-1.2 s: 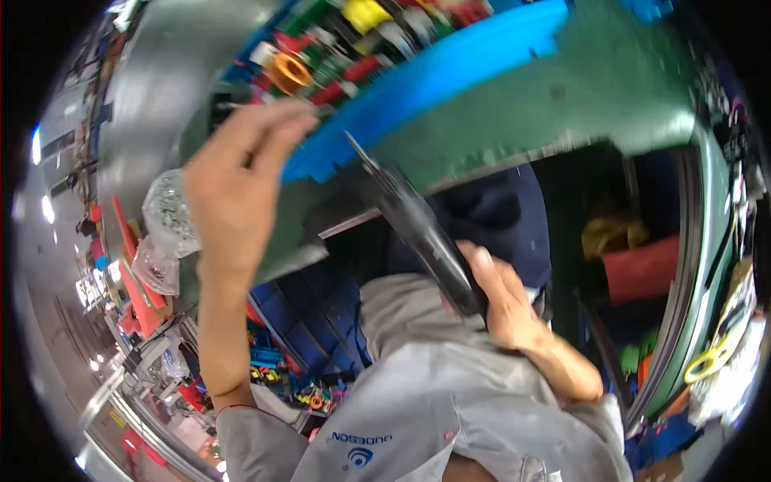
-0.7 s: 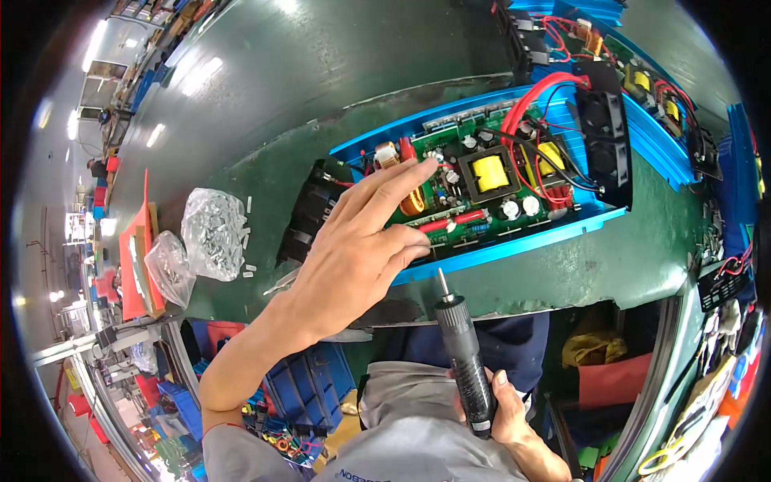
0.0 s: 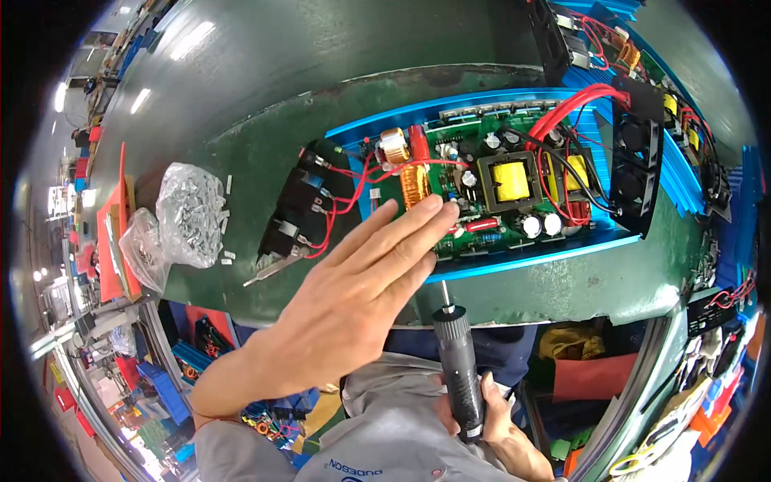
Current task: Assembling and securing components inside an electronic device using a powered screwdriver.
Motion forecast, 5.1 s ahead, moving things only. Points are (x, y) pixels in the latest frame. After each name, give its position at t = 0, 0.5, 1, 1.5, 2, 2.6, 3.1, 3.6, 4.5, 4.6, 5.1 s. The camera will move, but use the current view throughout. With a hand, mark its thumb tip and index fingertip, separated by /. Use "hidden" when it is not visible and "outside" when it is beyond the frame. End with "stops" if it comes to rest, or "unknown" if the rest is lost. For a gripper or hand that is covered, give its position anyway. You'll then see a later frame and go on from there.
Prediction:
black powered screwdriver: (459, 368) (600, 343) (610, 264) (610, 264) (610, 264) (617, 236) (635, 278) stops
open blue power inverter: (488, 183) (491, 167) (386, 77) (256, 2) (270, 11) (245, 21) stops
open blue power inverter: (660, 111) (660, 111) (660, 111) (645, 84) (681, 132) (685, 153) stops
open blue power inverter: (605, 8) (605, 8) (605, 8) (605, 8) (605, 8) outside outside (449, 144) (482, 163) (455, 152) (499, 179)
left hand: (405, 293)/(423, 265) (473, 272)/(466, 253) (238, 169)/(209, 111) (204, 22)/(195, 5) (260, 3)/outside outside (382, 32)/(375, 43) (398, 177)/(389, 186) (484, 235)/(465, 198) (479, 231)/(458, 200) (446, 223)/(412, 213)
right hand: (492, 372)/(428, 379) (573, 383)/(578, 355) (659, 228)/(680, 208) (655, 166)/(669, 157) (663, 195)/(678, 191) (608, 259)/(634, 233) (577, 264)/(600, 229) (430, 364)/(431, 324) (734, 294)/(753, 253) unknown

